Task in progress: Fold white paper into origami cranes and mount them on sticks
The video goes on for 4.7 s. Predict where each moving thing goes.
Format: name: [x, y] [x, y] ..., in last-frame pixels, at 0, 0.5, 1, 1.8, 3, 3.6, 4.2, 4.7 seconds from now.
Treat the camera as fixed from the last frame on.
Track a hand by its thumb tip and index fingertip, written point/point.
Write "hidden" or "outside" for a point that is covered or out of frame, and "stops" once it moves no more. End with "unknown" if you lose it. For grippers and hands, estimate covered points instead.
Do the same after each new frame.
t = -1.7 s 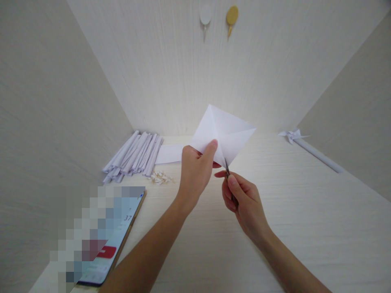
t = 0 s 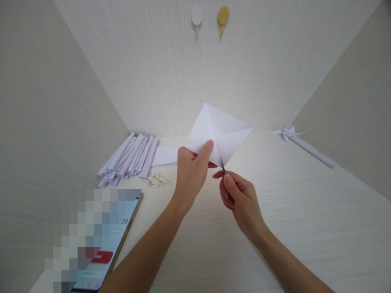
creased white paper square: [216, 135] [216, 135] [216, 135] [216, 136] [220, 137] [220, 139] stops
left hand: [215, 141]/[215, 149] [214, 141]/[214, 149] [215, 141]/[215, 150] [215, 142]/[214, 149] [221, 148]/[218, 152] [220, 152]/[218, 154] [219, 153]/[221, 160] [220, 154]/[223, 162]
right hand: [223, 174]/[214, 179] [223, 174]/[215, 181] [222, 174]/[214, 181] [222, 174]/[214, 181] [226, 173]/[217, 181] [227, 173]/[218, 180] [225, 173]/[225, 187] [226, 172]/[224, 186]

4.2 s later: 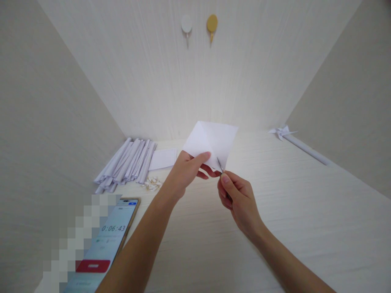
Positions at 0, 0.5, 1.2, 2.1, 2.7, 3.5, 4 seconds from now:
left hand: [212, 154]/[215, 161] [213, 155]/[217, 163] [212, 157]/[211, 170] [213, 157]/[212, 170] [214, 158]/[216, 172] stops
right hand: [219, 174]/[220, 188] [220, 173]/[219, 187] [220, 174]/[218, 186] [220, 172]/[212, 181] [220, 172]/[222, 191] stops

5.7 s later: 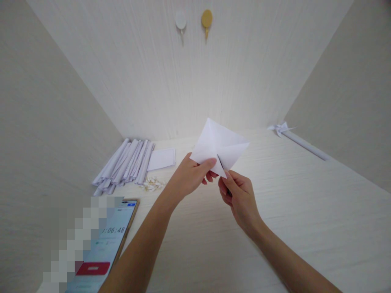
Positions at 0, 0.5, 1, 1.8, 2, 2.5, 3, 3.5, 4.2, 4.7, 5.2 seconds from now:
creased white paper square: [218, 146] [218, 147] [218, 147] [186, 141] [194, 148] [210, 160] [211, 162] [219, 156] [224, 151] [216, 154] [204, 142]
small metal thread snips: [226, 173] [226, 174] [226, 173] [219, 177] [218, 179] [219, 179] [223, 192] [229, 187] [233, 182] [231, 187] [226, 190]
left hand: [215, 161]/[216, 173] [215, 161]/[216, 174] [215, 161]/[216, 173] [184, 147]/[182, 144] [191, 151]/[190, 146] [203, 160]/[202, 160] [212, 158]/[208, 163] [205, 145]/[204, 154] [223, 153]/[220, 157] [211, 152]/[208, 154] [201, 141]/[203, 148]
right hand: [221, 170]/[222, 188] [222, 170]/[223, 188] [222, 170]/[223, 189] [219, 172]/[208, 173] [215, 173]/[207, 174] [217, 183]/[210, 183] [217, 200]/[209, 195] [223, 194]/[216, 184] [228, 187]/[219, 179] [226, 193]/[218, 185] [226, 183]/[216, 192]

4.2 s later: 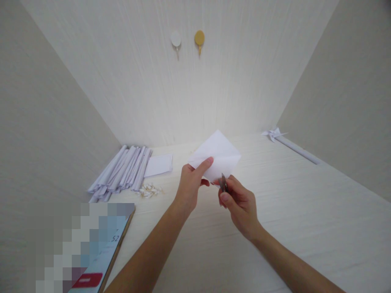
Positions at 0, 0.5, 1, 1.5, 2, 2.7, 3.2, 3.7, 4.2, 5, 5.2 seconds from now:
creased white paper square: [216, 157] [208, 160] [196, 148] [200, 150] stops
small metal thread snips: [224, 186] [222, 191] [218, 194] [217, 194] [217, 192] [217, 190] [217, 189] stops
left hand: [214, 158]/[212, 162] [203, 158]/[201, 160] [193, 148]/[195, 154] [198, 149]/[200, 158] [199, 149]/[200, 158] [200, 151]/[201, 166] stops
right hand: [219, 191]/[211, 184] [217, 198]/[210, 190] [217, 188]/[208, 197] [215, 187]/[208, 196] [216, 187]/[209, 196] [215, 186]/[208, 195] [215, 185]/[207, 194] [215, 184]/[207, 193] [214, 184]/[208, 194] stops

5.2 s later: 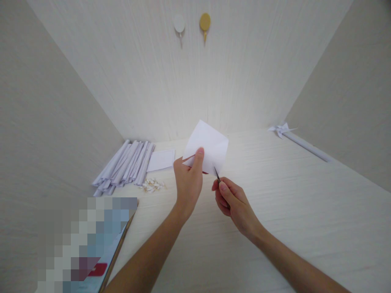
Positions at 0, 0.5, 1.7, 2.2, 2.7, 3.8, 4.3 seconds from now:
left hand: [204, 148]/[206, 162] [204, 148]/[205, 163] [204, 149]/[205, 166] [206, 150]/[207, 167] [207, 151]/[208, 165] [211, 152]/[210, 169] [210, 153]/[209, 169]

